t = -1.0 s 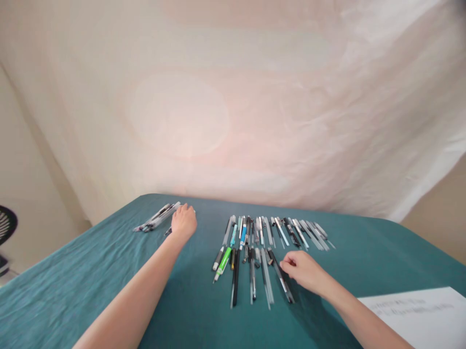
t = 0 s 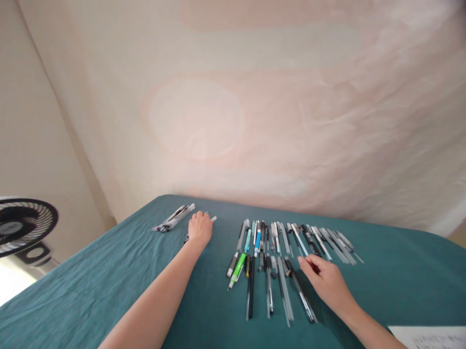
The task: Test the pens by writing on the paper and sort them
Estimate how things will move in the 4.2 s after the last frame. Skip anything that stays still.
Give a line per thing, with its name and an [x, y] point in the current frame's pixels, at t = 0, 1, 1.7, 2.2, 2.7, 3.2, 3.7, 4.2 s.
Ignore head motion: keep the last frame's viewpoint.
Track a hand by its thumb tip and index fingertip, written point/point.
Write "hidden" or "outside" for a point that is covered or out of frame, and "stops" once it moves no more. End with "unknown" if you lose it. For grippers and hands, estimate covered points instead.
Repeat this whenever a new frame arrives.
clear gray pen: [203, 227] [266, 243] [302, 276] [301, 278] [301, 279] [301, 277] [287, 274] [292, 273]
left hand: [212, 221]/[208, 220] [270, 222]/[271, 229] [315, 258]/[314, 270] [314, 259]/[312, 270] [314, 257]/[312, 271] [315, 256]/[316, 270] [290, 242]/[292, 248] [291, 243]/[294, 245]
right hand: [300, 260]/[309, 275] [314, 252]/[311, 264] [312, 254]/[308, 264] [311, 254]/[316, 270] [311, 254]/[314, 269] [319, 245]/[311, 252] [303, 261]/[304, 270] [304, 261]/[308, 272]

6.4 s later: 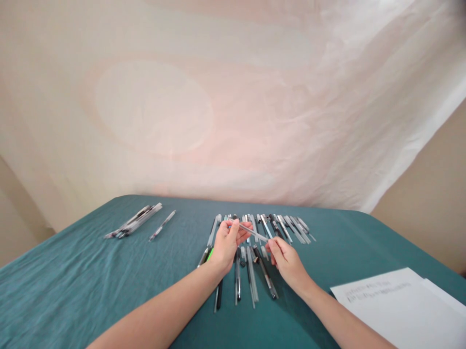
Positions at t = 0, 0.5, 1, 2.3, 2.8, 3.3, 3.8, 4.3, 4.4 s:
right hand: [270, 242]/[267, 251] [269, 243]/[267, 248] [271, 240]/[266, 251] [266, 244]/[265, 245] [272, 248]/[265, 247] [271, 262]/[271, 264] [270, 257]/[272, 260] [271, 248]/[268, 254] [271, 249]/[268, 255]

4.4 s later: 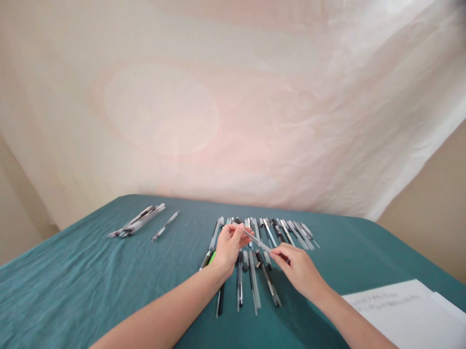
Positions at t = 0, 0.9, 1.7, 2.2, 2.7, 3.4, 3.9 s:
clear gray pen: [253, 238] [223, 215] [260, 252] [277, 271] [284, 275] stops
thin ink refill: hidden [279, 259] [279, 285] stops
left hand: [243, 225]/[240, 230] [211, 206]/[211, 212] [251, 227]/[248, 234] [266, 240]/[261, 241] [255, 232]/[254, 235] [240, 220]/[240, 222] [191, 212]/[180, 202]
right hand: [275, 254]/[272, 260] [303, 276]/[296, 280] [285, 261]/[284, 271] [274, 262]/[277, 271] [281, 267]/[287, 279] [278, 260]/[285, 277] [279, 250]/[286, 270]

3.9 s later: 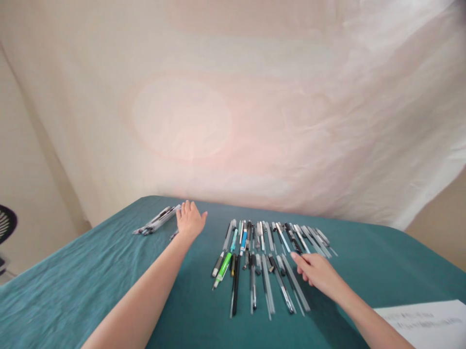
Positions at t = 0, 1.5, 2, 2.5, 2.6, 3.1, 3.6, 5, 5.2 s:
clear pen with black grip: hidden hidden [162, 217] [183, 208] [192, 203] [281, 253] [311, 290] [301, 291] [300, 291]
bunch of clear pens: [162, 220] [184, 220] [186, 225] stops
left hand: [206, 213]/[196, 203] [192, 217]/[186, 217] [183, 217]/[180, 215] [190, 206]/[187, 211] [198, 202]/[197, 210] [291, 249]/[286, 253] [313, 266]/[319, 275] [310, 267]/[315, 281] [310, 266]/[316, 280]
right hand: [294, 254]/[301, 275] [298, 252]/[301, 270] [299, 253]/[301, 270] [309, 245]/[307, 263] [314, 244]/[309, 260] [317, 241]/[308, 251] [310, 248]/[305, 260] [310, 258]/[317, 276] [310, 257]/[317, 276]

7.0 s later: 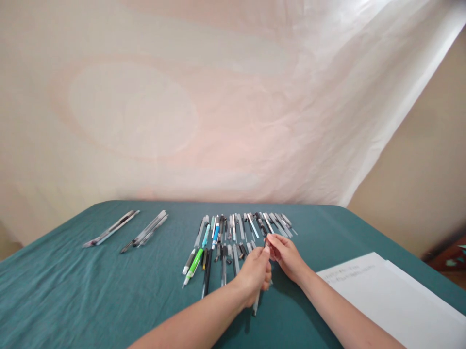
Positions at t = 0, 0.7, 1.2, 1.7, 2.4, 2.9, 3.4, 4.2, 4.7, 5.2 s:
clear pen with black grip: [261, 272] [249, 260] [250, 260] [252, 255] [257, 240] [259, 241] [259, 241] [260, 242] [262, 238] [279, 237]
left hand: [271, 246]/[272, 257] [245, 233]/[250, 235] [245, 233]/[250, 235] [247, 231]/[253, 231] [243, 220]/[250, 217] [243, 222]/[247, 219] [243, 222]/[247, 220] [245, 223]/[248, 222] [248, 219]/[250, 217] [267, 236]/[265, 239]
right hand: [271, 236]/[269, 245] [261, 242]/[262, 247] [263, 241]/[262, 249] [265, 241]/[263, 248] [259, 245]/[255, 253] [262, 241]/[256, 249] [262, 242]/[257, 246] [264, 240]/[259, 248] [263, 239]/[261, 242] [271, 231]/[269, 230]

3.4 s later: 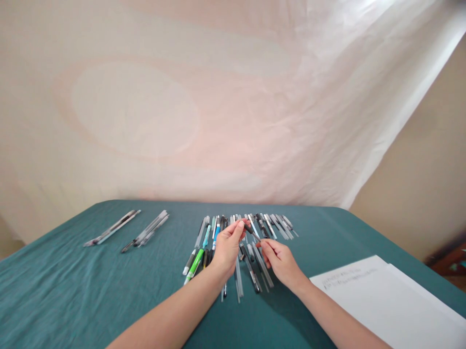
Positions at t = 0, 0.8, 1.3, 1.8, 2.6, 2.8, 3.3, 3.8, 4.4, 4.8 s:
clear pen with black grip: [260, 242] [261, 244] [263, 240] [280, 239] [272, 248] [272, 247] [272, 243] [275, 249] [277, 258] [276, 267]
thin black ink refill: hidden hidden hidden [270, 216] [251, 232] [251, 231] [256, 223] [239, 208] [237, 207] [246, 215]
left hand: [244, 224]/[248, 222] [246, 225]/[249, 223] [249, 220]/[251, 218] [267, 237]/[266, 240] [256, 242]/[254, 246] [252, 242]/[249, 247] [257, 222]/[258, 224] [236, 200]/[236, 205] [234, 198]/[234, 202] [247, 209]/[246, 214]
right hand: [263, 244]/[257, 248] [264, 241]/[259, 250] [264, 241]/[262, 243] [272, 233]/[270, 232] [264, 249]/[269, 258] [264, 246]/[269, 257] [269, 235]/[263, 247] [267, 240]/[262, 248] [273, 254]/[275, 257] [270, 255]/[272, 260]

